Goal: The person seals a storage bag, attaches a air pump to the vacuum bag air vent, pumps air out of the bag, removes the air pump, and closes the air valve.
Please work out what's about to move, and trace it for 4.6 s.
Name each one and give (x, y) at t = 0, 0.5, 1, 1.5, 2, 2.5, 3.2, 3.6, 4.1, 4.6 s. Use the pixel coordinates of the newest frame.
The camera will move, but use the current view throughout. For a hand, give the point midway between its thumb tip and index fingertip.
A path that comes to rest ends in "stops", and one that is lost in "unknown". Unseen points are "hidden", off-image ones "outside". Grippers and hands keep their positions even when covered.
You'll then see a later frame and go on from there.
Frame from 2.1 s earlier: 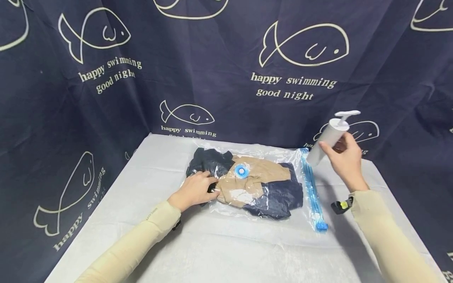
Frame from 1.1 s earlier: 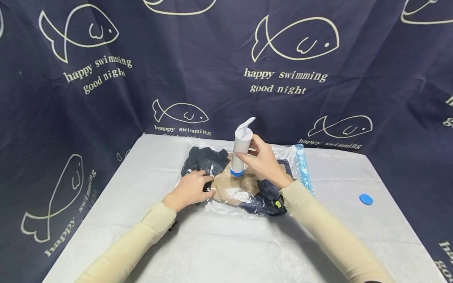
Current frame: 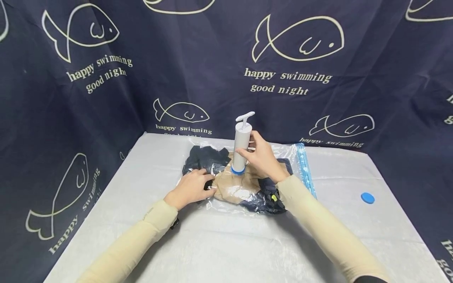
left hand: (219, 184) (223, 172) (245, 157) stops

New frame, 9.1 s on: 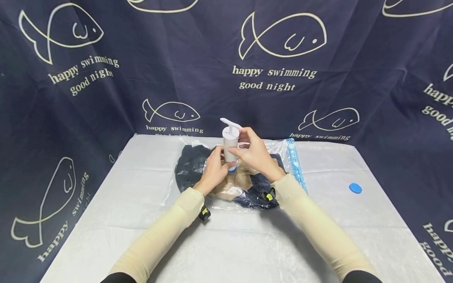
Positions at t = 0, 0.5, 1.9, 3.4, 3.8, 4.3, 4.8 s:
left hand: (236, 156) (235, 157) (237, 154) (235, 155) (239, 157) (238, 157) (228, 170)

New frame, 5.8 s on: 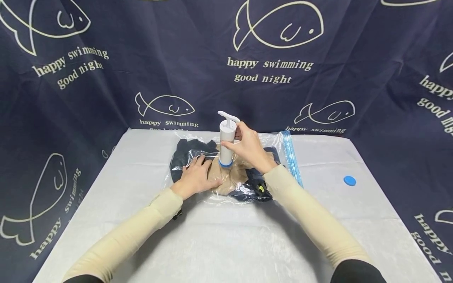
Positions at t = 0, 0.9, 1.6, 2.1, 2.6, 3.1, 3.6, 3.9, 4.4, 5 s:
left hand: (220, 171) (235, 144) (236, 148) stops
right hand: (231, 136) (231, 134) (227, 118) (231, 120) (231, 83) (232, 80) (229, 121) (229, 124) (231, 104) (233, 72)

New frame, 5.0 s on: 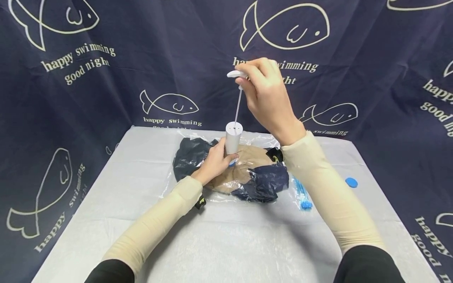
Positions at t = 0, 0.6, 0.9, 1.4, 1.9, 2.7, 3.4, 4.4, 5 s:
right hand: (241, 72) (235, 119) (236, 121) (240, 89) (243, 69) (234, 121) (239, 96) (239, 120) (247, 95)

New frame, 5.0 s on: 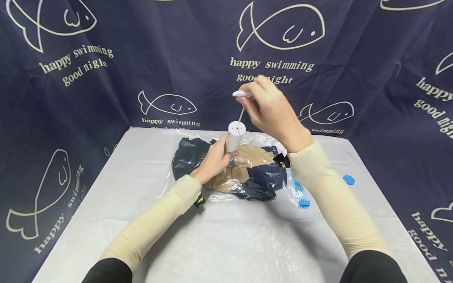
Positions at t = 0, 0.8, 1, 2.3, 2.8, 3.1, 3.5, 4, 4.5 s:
right hand: (244, 94) (241, 115) (238, 123) (254, 74) (237, 121) (236, 124) (237, 128) stops

